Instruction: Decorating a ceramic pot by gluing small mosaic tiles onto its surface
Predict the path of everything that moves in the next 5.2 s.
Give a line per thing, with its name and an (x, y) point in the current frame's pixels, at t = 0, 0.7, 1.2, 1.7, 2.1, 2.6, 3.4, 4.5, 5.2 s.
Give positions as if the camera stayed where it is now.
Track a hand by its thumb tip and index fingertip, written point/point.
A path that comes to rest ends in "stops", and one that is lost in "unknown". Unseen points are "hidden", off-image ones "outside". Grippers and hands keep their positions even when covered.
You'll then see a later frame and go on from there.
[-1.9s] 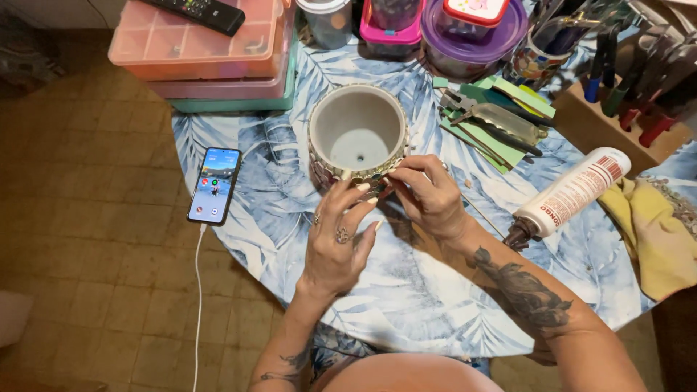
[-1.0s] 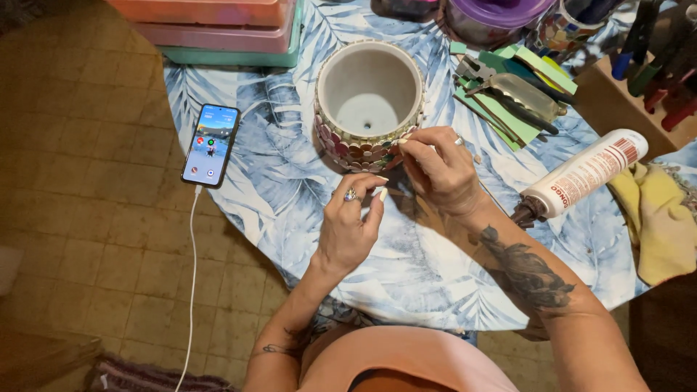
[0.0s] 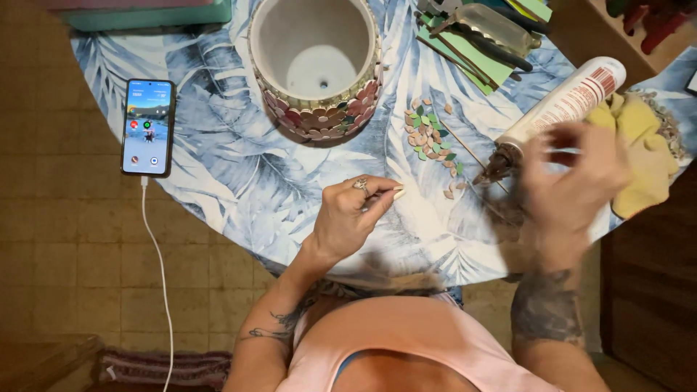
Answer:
white glue bottle with brown nozzle: (560, 112) (560, 112) (560, 112) (568, 101) (569, 164) (565, 171) (564, 173) (594, 142) (579, 170)
small green mosaic tile: (402, 188) (409, 192) (411, 198) (414, 202) (412, 201) (407, 201) (410, 202) (410, 206) (417, 205)
left hand: (393, 193)/(398, 187) (404, 196)/(406, 191) (404, 201)/(405, 189) (412, 205)/(406, 200) (410, 205)/(402, 204) (407, 204)/(401, 199) (409, 204)/(402, 199) (411, 210)/(407, 201) (416, 207)/(414, 201)
right hand: (537, 135)/(549, 135) (410, 189)/(406, 196) (541, 128)/(571, 130) (562, 124)/(556, 101) (538, 193)/(598, 147) (536, 198)/(606, 166) (535, 200)/(609, 171) (566, 170)/(630, 145) (555, 195)/(650, 161)

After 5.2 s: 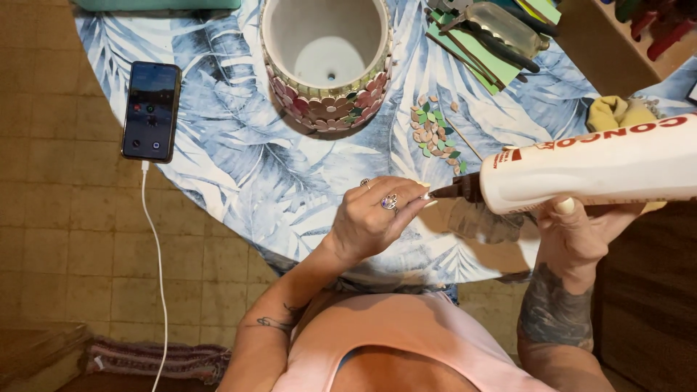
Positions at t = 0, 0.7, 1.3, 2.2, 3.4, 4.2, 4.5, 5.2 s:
white glue bottle with brown nozzle: (588, 168) (588, 171) (530, 121) (537, 126) stops
small green mosaic tile: (426, 196) (425, 195) (400, 173) (395, 155) (390, 157) (380, 146) (369, 107) (343, 98)
left hand: (425, 198)/(423, 192) (424, 199)/(422, 193) (393, 174)/(412, 176) (387, 153)/(406, 156) (385, 157)/(403, 156) (375, 148)/(374, 154) (363, 153)/(372, 146) (314, 110)/(321, 61)
right hand: (565, 190)/(657, 162) (570, 190)/(658, 163) (531, 148)/(572, 109) (400, 168)/(405, 146) (393, 164)/(396, 156) (385, 151)/(385, 151) (374, 108)/(377, 106) (356, 100)/(357, 93)

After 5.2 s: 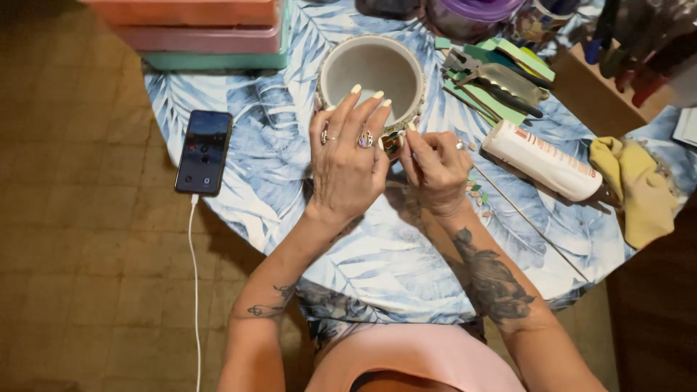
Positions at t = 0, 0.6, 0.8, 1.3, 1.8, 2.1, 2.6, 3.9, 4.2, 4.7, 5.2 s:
small green mosaic tile: (399, 136) (411, 133) (412, 133) (413, 132) (415, 131) (420, 127) (420, 121) (411, 122) (412, 122) (410, 123) (417, 126)
left hand: (376, 146)/(390, 107) (396, 146)/(408, 119) (398, 145)/(410, 119) (400, 139)/(412, 121) (390, 150)/(398, 118) (403, 139)/(411, 110) (412, 129)/(421, 109) (415, 126)/(421, 109) (414, 128)/(420, 110) (416, 130)/(421, 110) (392, 140)/(401, 106)
right hand: (408, 138)/(409, 133) (413, 139)/(416, 130) (410, 149)/(415, 125) (411, 158)/(418, 125) (425, 170)/(428, 139) (425, 130)/(430, 122) (428, 121)/(433, 114) (419, 127)/(432, 116) (420, 125)/(432, 115) (418, 125)/(432, 117) (429, 143)/(430, 118)

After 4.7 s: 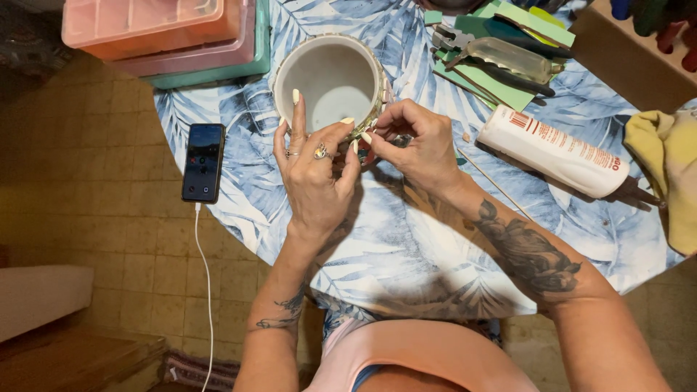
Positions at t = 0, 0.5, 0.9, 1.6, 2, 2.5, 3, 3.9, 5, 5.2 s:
white glue bottle with brown nozzle: (560, 154) (560, 154) (560, 154) (560, 154) (560, 154) (560, 154) (560, 154) (560, 154) (599, 186) (600, 187)
small green mosaic tile: (357, 135) (358, 141) (354, 141) (352, 141) (353, 140) (347, 148) (345, 151) (420, 211) (432, 219) (433, 218)
left hand: (355, 146)/(354, 126) (332, 158)/(329, 125) (335, 167)/(330, 134) (341, 172)/(333, 136) (332, 176)/(323, 141) (328, 191)/(324, 168) (324, 199)/(322, 178) (409, 215)/(414, 209) (425, 219)/(415, 223) (428, 218)/(420, 219)
right hand: (367, 136)/(381, 126) (374, 157)/(370, 132) (362, 171)/(354, 136) (376, 156)/(358, 141) (371, 178)/(356, 160) (357, 156)/(348, 147) (347, 158)/(347, 150) (454, 196)/(467, 162) (551, 226)/(600, 155) (546, 222)/(614, 156)

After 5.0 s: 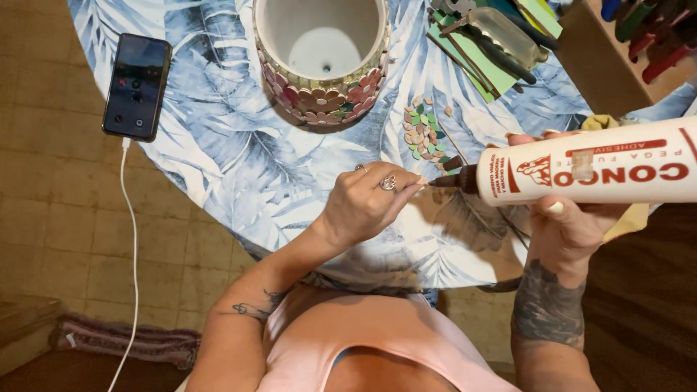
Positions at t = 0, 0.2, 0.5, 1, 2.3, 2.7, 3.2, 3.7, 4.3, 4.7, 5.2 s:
white glue bottle with brown nozzle: (583, 168) (581, 169) (579, 167) (580, 175) (599, 173) (596, 174) (613, 118) (522, 129) (524, 137) stops
small green mosaic tile: (425, 183) (425, 182) (423, 181) (424, 180) (420, 173) (420, 175) (422, 178) (410, 168) (398, 169) (376, 122) (349, 103)
left hand: (419, 181)/(408, 184) (422, 180)/(414, 180) (422, 178)/(414, 179) (421, 180)/(414, 181) (412, 173)/(401, 182) (414, 174)/(404, 182) (415, 181)/(410, 180) (402, 168)/(407, 176) (389, 169)/(389, 181) (361, 172)/(364, 179) (317, 154)/(322, 180)
right hand: (545, 199)/(602, 134) (536, 196)/(613, 137) (535, 189)/(636, 143) (532, 198)/(606, 138) (525, 186)/(639, 145) (523, 186)/(631, 139) (521, 173)/(594, 124) (488, 152)/(500, 134) (405, 177)/(400, 175) (387, 122)/(384, 125) (355, 111)/(357, 110)

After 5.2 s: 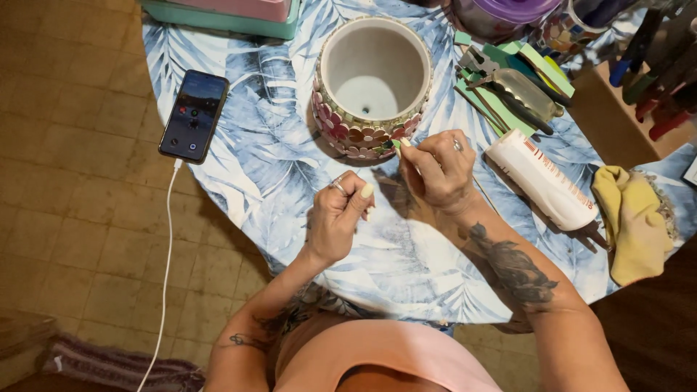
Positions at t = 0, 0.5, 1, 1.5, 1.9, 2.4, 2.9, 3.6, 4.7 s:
small green mosaic tile: (396, 143) (390, 136) (387, 135) stops
left hand: (370, 185)/(370, 208) (383, 184)/(377, 163) (379, 174)/(381, 145) (380, 169)/(382, 139) (380, 169)/(383, 138) (378, 169)/(382, 139) (379, 169)/(383, 141) (378, 168)/(383, 138) (373, 169)/(377, 140)
right hand: (404, 150)/(405, 149) (417, 143)/(401, 136) (413, 133)/(399, 135) (409, 133)/(404, 135) (402, 127)/(424, 134) (397, 127)/(418, 134) (396, 128)/(418, 135) (392, 128)/(415, 129) (391, 129)/(415, 129)

